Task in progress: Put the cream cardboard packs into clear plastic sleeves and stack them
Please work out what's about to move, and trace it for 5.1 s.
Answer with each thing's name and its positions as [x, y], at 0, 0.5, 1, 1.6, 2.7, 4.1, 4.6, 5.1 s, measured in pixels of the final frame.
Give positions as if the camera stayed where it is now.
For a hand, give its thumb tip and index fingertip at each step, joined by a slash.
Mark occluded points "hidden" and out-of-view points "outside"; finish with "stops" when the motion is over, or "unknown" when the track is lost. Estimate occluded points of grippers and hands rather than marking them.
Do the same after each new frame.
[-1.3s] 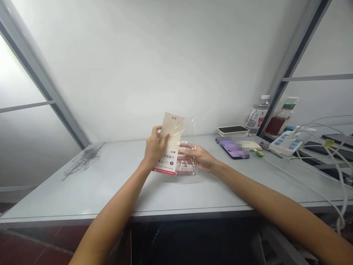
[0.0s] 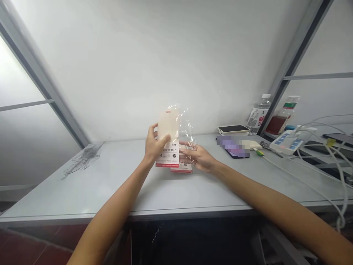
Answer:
cream cardboard pack with red and white label: [168, 139] [168, 133] [171, 135] [175, 140] [181, 151] [178, 152] [177, 154] [181, 157]
clear plastic sleeve: [183, 138] [189, 133] [189, 138] [190, 143] [192, 153] [192, 151] [192, 152] [187, 154]
left hand: [169, 136]/[160, 124] [173, 138]/[160, 122] [177, 140]/[163, 127] [176, 136]/[178, 136] [179, 141]/[182, 141] [170, 133]/[175, 136] [170, 133]/[176, 136] [173, 137]/[172, 138]
right hand: [182, 151]/[178, 142] [186, 145]/[183, 137] unknown

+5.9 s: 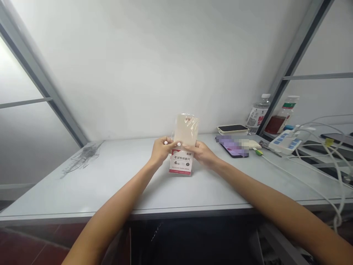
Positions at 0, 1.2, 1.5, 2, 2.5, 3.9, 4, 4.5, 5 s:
cream cardboard pack with red and white label: [184, 144] [186, 145] [185, 147] [185, 149] [183, 147] [182, 152] [180, 156] [179, 159] [177, 159]
clear plastic sleeve: [185, 144] [188, 144] [186, 146] [186, 148] [184, 147] [182, 152] [181, 156] [179, 159] [179, 159]
left hand: [180, 141]/[173, 146] [182, 142]/[182, 150] [181, 143]/[180, 151] [182, 143]/[178, 151] [180, 140]/[180, 148] [177, 148]/[171, 143] [178, 151]/[169, 146] [182, 154]/[176, 160] [173, 158]/[169, 162]
right hand: [185, 145]/[180, 143] [188, 146]/[182, 144] [186, 147]/[181, 147] [185, 148]/[180, 147] [186, 144]/[183, 143] [183, 148]/[182, 148] [184, 148]/[183, 148] [185, 156]/[192, 161] [186, 155]/[194, 160]

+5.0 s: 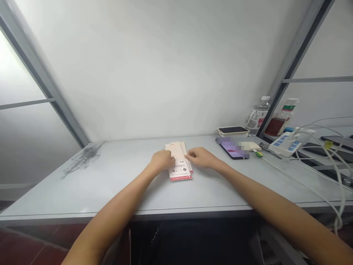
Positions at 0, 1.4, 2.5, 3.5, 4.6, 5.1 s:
cream cardboard pack with red and white label: [178, 160] [186, 151] [184, 152] [186, 150] [188, 145] [171, 142]
clear plastic sleeve: [179, 160] [187, 150] [185, 151] [187, 149] [189, 144] [194, 142]
left hand: [173, 159]/[169, 163] [180, 145]/[177, 153] [179, 146]/[177, 152] [174, 141]/[173, 147] [179, 142]/[179, 146] [164, 136]/[162, 141]
right hand: [186, 156]/[194, 161] [187, 145]/[183, 155] [181, 150]/[179, 152] [184, 149]/[181, 150] [188, 142]/[184, 142] [197, 137]/[193, 141]

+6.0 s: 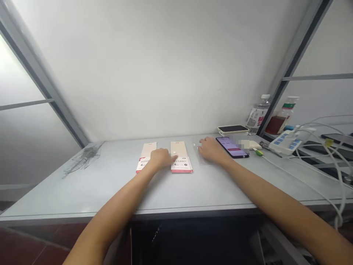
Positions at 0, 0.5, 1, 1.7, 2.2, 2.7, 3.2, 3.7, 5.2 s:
cream cardboard pack with red and white label: [180, 156] [178, 155] [184, 144] [186, 143] [185, 139] [152, 152] [147, 154] stops
cream cardboard pack with red and white label: hidden hidden hidden hidden [181, 156] [181, 156] [181, 156] [176, 148] [184, 144]
clear plastic sleeve: [181, 156] [180, 155] [186, 144] [186, 143] [189, 142] [206, 153] [203, 155] hidden hidden
clear plastic sleeve: hidden hidden hidden hidden hidden [182, 156] [182, 156] [177, 148] [185, 143]
left hand: [176, 155]/[167, 159] [177, 155]/[170, 159] [182, 147]/[176, 153] [174, 144]/[175, 139] [176, 139]/[175, 145] [147, 148]/[147, 149] [172, 152]/[163, 154] [170, 147]/[169, 152] [176, 143]/[176, 149]
right hand: [200, 147]/[200, 144] [187, 150]/[186, 152] [184, 146]/[183, 150] [186, 144]/[183, 144] [188, 142]/[188, 140] [202, 146]/[203, 141] [198, 147]/[202, 145] [186, 149]/[187, 145] [183, 145]/[181, 149]

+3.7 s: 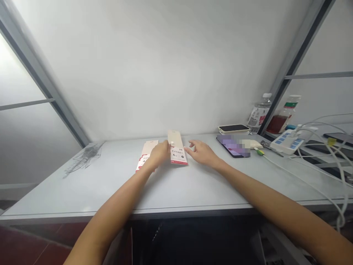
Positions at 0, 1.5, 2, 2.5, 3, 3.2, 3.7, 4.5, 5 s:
cream cardboard pack with red and white label: [176, 147] [184, 143] [185, 148] [186, 147] [189, 148] [190, 148] [189, 148] [187, 145] [188, 144]
clear plastic sleeve: [177, 147] [185, 142] [185, 147] [186, 146] [190, 147] [191, 147] [190, 147] [188, 144] [189, 143]
left hand: [170, 147]/[169, 151] [176, 143]/[176, 149] [178, 144]/[177, 151] [177, 141]/[174, 150] [180, 146]/[180, 149] [180, 146]/[180, 149] [176, 141]/[176, 147] [177, 141]/[175, 136] [181, 143]/[179, 149]
right hand: [186, 148]/[187, 145] [183, 145]/[181, 149] [183, 149]/[182, 152] [184, 147]/[181, 150] [182, 146]/[179, 146] [183, 147]/[178, 147] [183, 148]/[179, 147] [188, 140]/[186, 141] [189, 140]/[187, 141]

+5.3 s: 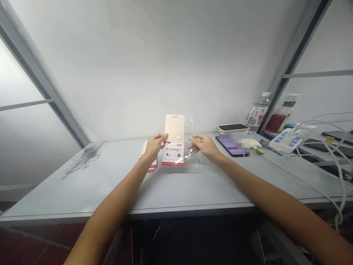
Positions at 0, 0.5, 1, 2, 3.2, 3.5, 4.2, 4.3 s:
cream cardboard pack with red and white label: [174, 140] [150, 154] [150, 154] [166, 136] [172, 142] [170, 137] [168, 133] [167, 132]
clear plastic sleeve: [190, 144] [197, 150] [199, 152] [197, 141] [188, 139] [185, 134] stops
left hand: [167, 134]/[165, 141] [146, 153]/[144, 151] [157, 156]/[146, 155] [167, 135]/[167, 138] [172, 135]/[171, 134] [168, 132]/[167, 132] [166, 131]/[164, 130] [165, 130]/[163, 129]
right hand: [190, 138]/[191, 141] [200, 145]/[201, 145] [195, 151]/[205, 152] [195, 135]/[191, 133] [191, 136]/[184, 132] [187, 139]/[179, 138] [185, 142]/[178, 139] [184, 144]/[177, 139]

